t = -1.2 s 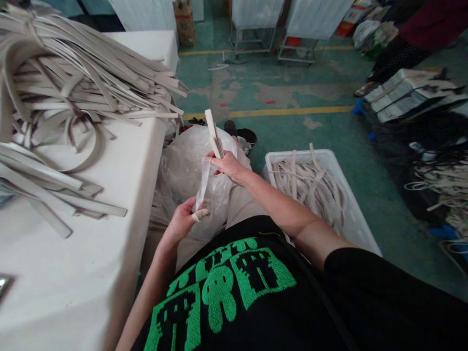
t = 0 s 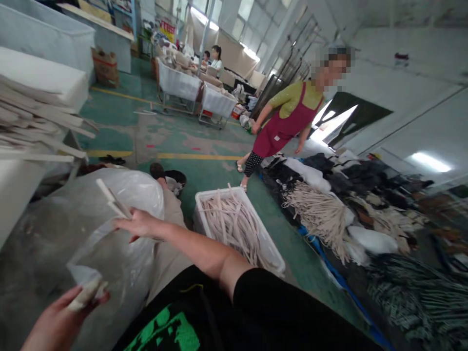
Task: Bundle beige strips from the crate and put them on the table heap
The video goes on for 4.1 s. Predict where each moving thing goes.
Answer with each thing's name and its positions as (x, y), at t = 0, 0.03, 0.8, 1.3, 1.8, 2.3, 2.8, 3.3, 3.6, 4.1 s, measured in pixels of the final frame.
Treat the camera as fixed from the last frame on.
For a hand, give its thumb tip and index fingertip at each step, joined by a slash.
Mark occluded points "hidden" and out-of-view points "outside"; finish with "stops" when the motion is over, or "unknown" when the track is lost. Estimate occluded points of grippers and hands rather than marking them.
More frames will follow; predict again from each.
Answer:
bunch of beige strips: (117, 203) (115, 204) (115, 251) (132, 238) (141, 227) (134, 240) (138, 240) (145, 236) (149, 238) (141, 238)
right hand: (106, 224)/(117, 219) (108, 227)/(121, 221) (107, 276)/(123, 286) (117, 260)/(130, 273) (125, 252)/(134, 254) (124, 252)/(133, 253) (137, 257)/(152, 262) (140, 246)/(158, 251) (139, 252)/(158, 255) (136, 253)/(155, 256)

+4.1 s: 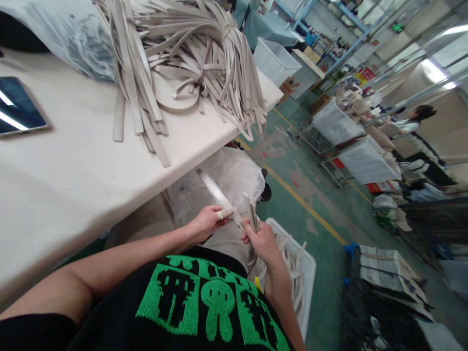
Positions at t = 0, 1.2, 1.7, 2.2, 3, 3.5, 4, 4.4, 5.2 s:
bunch of beige strips: (249, 214) (250, 215) (252, 215) (272, 240) (243, 233) (279, 257) (241, 202) (267, 205) (354, 269)
left hand: (236, 212)/(229, 215) (239, 214)/(231, 220) (231, 203)/(225, 204) (251, 226)/(246, 225) (243, 243)/(235, 246) (200, 188)/(204, 185) (229, 201)/(235, 205) (232, 207)/(233, 212) (214, 221)/(215, 211)
right hand: (241, 219)/(240, 232) (242, 219)/(241, 231) (239, 220)/(238, 230) (260, 239)/(263, 250) (236, 222)/(230, 223) (278, 258)/(273, 261) (230, 208)/(225, 210) (247, 207)/(246, 204) (334, 258)/(323, 259)

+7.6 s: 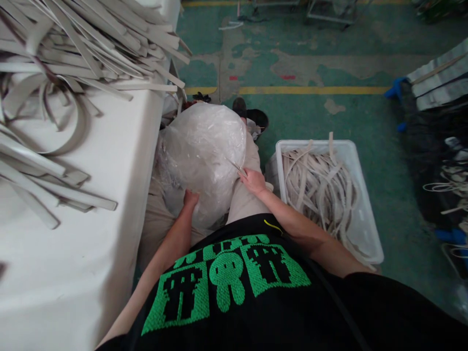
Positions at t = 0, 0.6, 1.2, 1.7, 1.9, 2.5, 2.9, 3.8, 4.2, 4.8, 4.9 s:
bunch of beige strips: (238, 170) (235, 168) (234, 162) (199, 155) (199, 138) (181, 136) (190, 120) (207, 169) (208, 189) stops
clear plastic film piece: hidden hidden (189, 183) (198, 183) (198, 180) (198, 175) (199, 172) hidden hidden hidden hidden
right hand: (238, 173)/(240, 174) (238, 174)/(240, 174) (230, 173)/(227, 179) (193, 172)/(199, 177) (196, 157)/(196, 162) (183, 158)/(185, 164) (190, 144)/(190, 152) (206, 177)/(215, 195) (204, 203)/(222, 215) (202, 204)/(219, 215) (203, 202)/(216, 213)

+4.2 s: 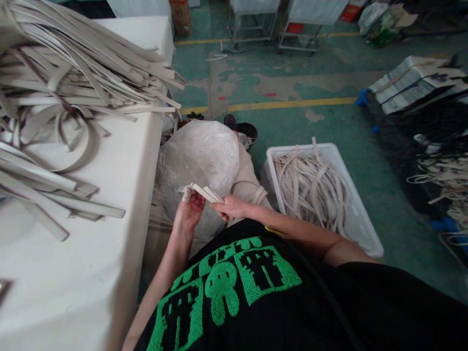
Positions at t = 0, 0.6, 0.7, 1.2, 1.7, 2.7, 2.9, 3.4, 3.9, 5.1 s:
left hand: (188, 187)/(193, 188) (191, 186)/(195, 189) (192, 186)/(196, 189) (201, 193)/(202, 194) (203, 194)/(204, 192) (207, 192)/(210, 190) (200, 190)/(202, 186) (193, 186)/(199, 180) (185, 182)/(202, 179) (187, 183)/(186, 179)
right hand: (205, 206)/(222, 218) (204, 208)/(220, 218) (204, 206)/(217, 217) (210, 205)/(218, 211) (217, 205)/(224, 210) (217, 193)/(227, 202) (218, 195)/(228, 203) (213, 193)/(223, 201) (213, 193)/(224, 203) (228, 197)/(235, 206)

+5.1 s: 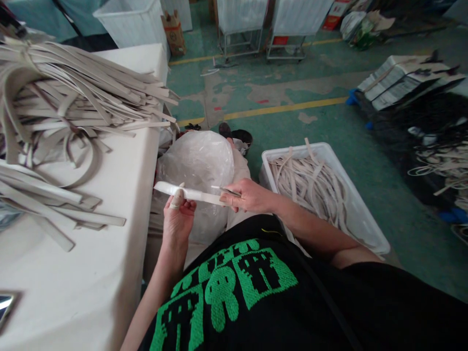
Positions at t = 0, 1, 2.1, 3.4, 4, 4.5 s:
bunch of beige strips: (208, 197) (215, 196) (207, 179) (250, 199) (240, 188) (243, 181)
left hand: (181, 190)/(181, 186) (194, 190)/(198, 186) (211, 197)/(222, 205) (231, 210)/(234, 207) (233, 211)/(241, 223) (236, 214)/(239, 230)
right hand: (219, 200)/(227, 208) (216, 203)/(216, 207) (201, 181)/(202, 181) (253, 206)/(242, 199) (237, 183)/(239, 187) (233, 184)/(234, 183)

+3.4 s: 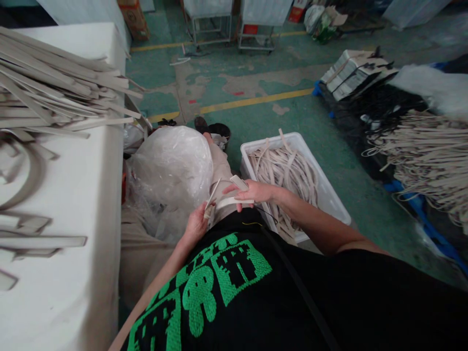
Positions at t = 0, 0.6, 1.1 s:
bunch of beige strips: (230, 194) (218, 184) (220, 176)
left hand: (212, 207)/(216, 204) (214, 209)/(223, 219) (216, 212)/(222, 226)
right hand: (232, 201)/(222, 195) (213, 180)/(216, 184) (209, 182)/(212, 180)

